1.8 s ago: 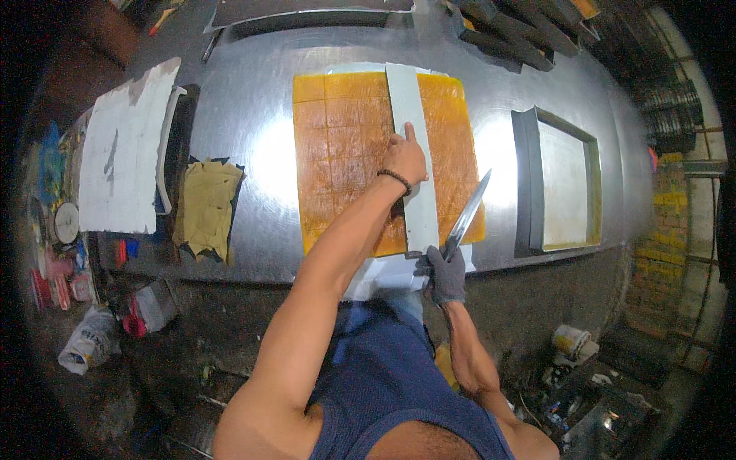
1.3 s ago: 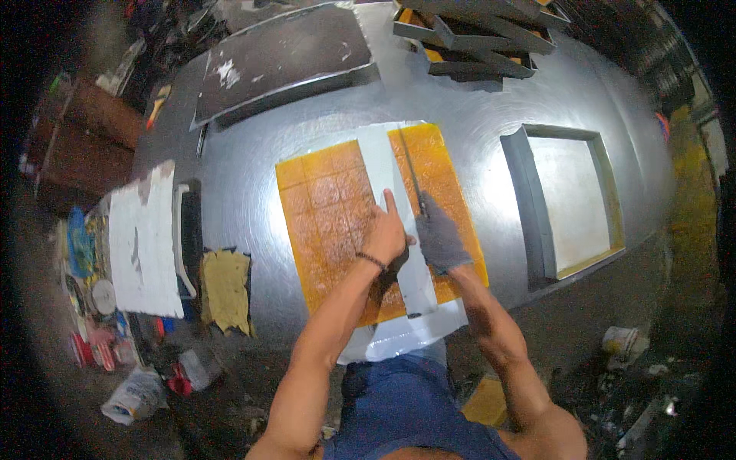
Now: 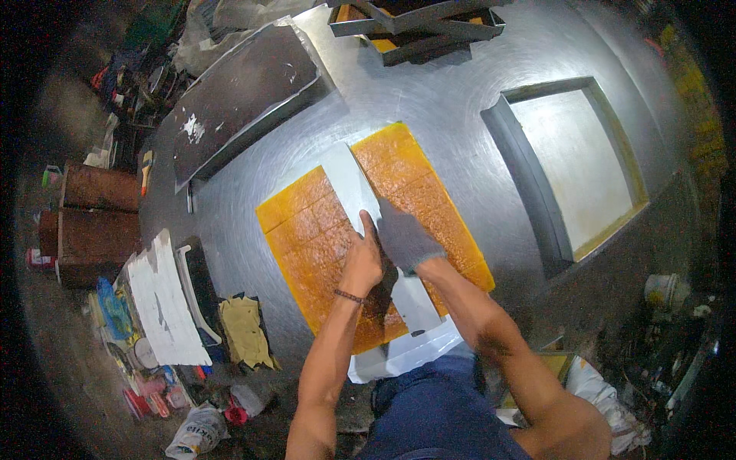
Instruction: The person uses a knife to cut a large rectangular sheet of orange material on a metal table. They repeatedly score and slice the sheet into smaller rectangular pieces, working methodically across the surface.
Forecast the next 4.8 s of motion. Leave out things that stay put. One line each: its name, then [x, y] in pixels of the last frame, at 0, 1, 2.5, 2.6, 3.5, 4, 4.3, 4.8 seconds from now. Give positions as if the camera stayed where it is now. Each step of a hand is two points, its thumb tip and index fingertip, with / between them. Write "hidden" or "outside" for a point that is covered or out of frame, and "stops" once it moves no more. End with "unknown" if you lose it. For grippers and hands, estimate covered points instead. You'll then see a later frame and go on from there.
long knife with black handle: [367, 181] [371, 190] [420, 279] [419, 280] [440, 315] [441, 317] [444, 327] [458, 291]
left hand: [389, 257]/[358, 211] [369, 249]/[356, 208] [379, 252]/[347, 202] [381, 253]/[347, 203] [381, 252]/[349, 201] [376, 250]/[345, 201] stops
right hand: [375, 218]/[382, 201] [389, 234]/[392, 224] [427, 306]/[428, 288] [425, 308]/[426, 289] [443, 344]/[444, 318] [447, 348]/[447, 326] [451, 358]/[450, 336] [495, 392]/[497, 375]

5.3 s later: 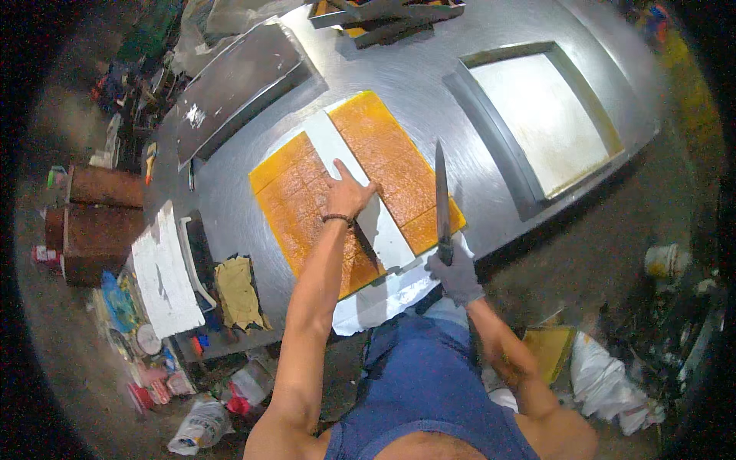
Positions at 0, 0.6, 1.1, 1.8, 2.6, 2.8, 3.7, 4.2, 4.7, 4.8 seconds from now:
long knife with black handle: [442, 198] [460, 196] [461, 190] [464, 198] [466, 206] [454, 188] [362, 116] [363, 117] [370, 126] [368, 124]
long pale straightedge: [355, 189] [387, 168] [386, 167] [390, 166] [393, 166] [391, 169] [378, 177] stops
left hand: [377, 186]/[331, 160] [406, 170]/[361, 145] [409, 166]/[363, 147] [415, 168]/[365, 146] [407, 179]/[366, 143] [407, 183]/[364, 145] [392, 197]/[358, 155] [389, 196]/[358, 154] [385, 197]/[357, 154] [382, 195]/[356, 154]
right hand: [428, 257]/[435, 250] [435, 248]/[441, 249] [440, 243]/[449, 242] [443, 243]/[447, 244] [445, 241]/[450, 242] [446, 240]/[451, 243] [377, 150]/[377, 134] [375, 154]/[377, 136] [380, 156]/[383, 146] [379, 155]/[384, 148]

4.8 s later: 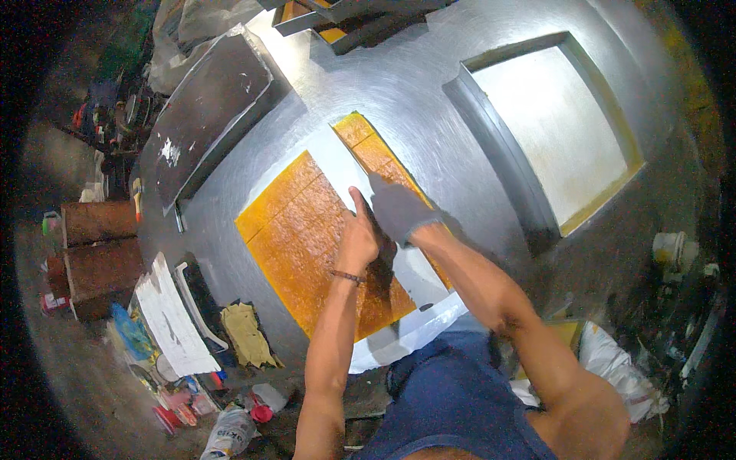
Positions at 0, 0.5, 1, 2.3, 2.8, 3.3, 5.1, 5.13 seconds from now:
long knife with black handle: [357, 159] [365, 168] [392, 207] [446, 286] [454, 294] [448, 289] [259, 334] [259, 334]
long pale straightedge: [370, 216] [368, 218] [368, 217] [373, 220] [371, 220] [369, 220] [239, 347] [239, 349]
left hand: [381, 231]/[348, 188] [364, 225]/[343, 187] [376, 230]/[339, 184] [372, 227]/[334, 180] [368, 227]/[331, 181] [365, 228]/[329, 183] [259, 347]/[241, 342] [258, 347]/[239, 343]
right hand: [373, 197]/[378, 185] [385, 214]/[385, 199] [408, 242]/[406, 226] [451, 313]/[445, 282] [457, 323]/[453, 295] [454, 321]/[451, 292] [289, 343]/[277, 322] [295, 341]/[283, 319]

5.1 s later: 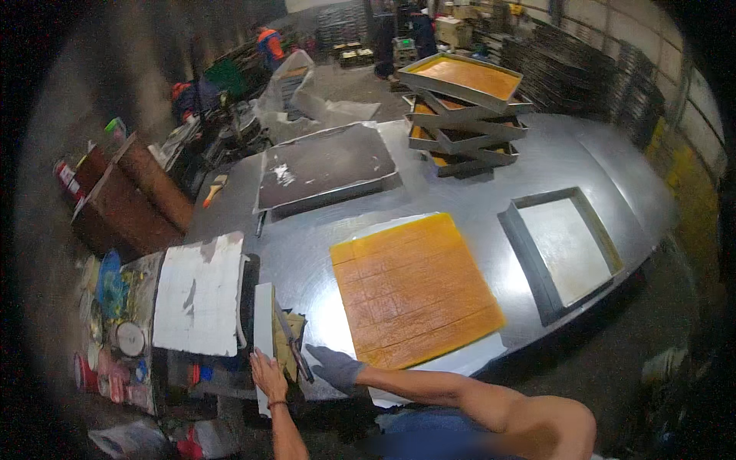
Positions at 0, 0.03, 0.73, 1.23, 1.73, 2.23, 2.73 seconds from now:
large orange slab: [414, 290] [414, 290] [412, 289] [418, 284] [463, 275] stops
white liner sheet: [454, 362] [454, 362] [446, 368] [449, 365] [490, 345] [507, 336] [507, 336]
small orange square block: hidden hidden hidden hidden hidden [525, 296] [482, 310]
left hand: [275, 362]/[258, 349] [275, 360]/[258, 347] [327, 310]/[320, 302] [345, 310]/[332, 299] [403, 294]/[377, 284] [484, 308]/[472, 292] [490, 329]/[464, 294]
right hand: [318, 364]/[313, 343] [326, 363]/[321, 342] [489, 312]/[498, 299] [489, 316]/[493, 305] [529, 293]/[535, 285] [528, 294]/[541, 277] [502, 308]/[512, 298]

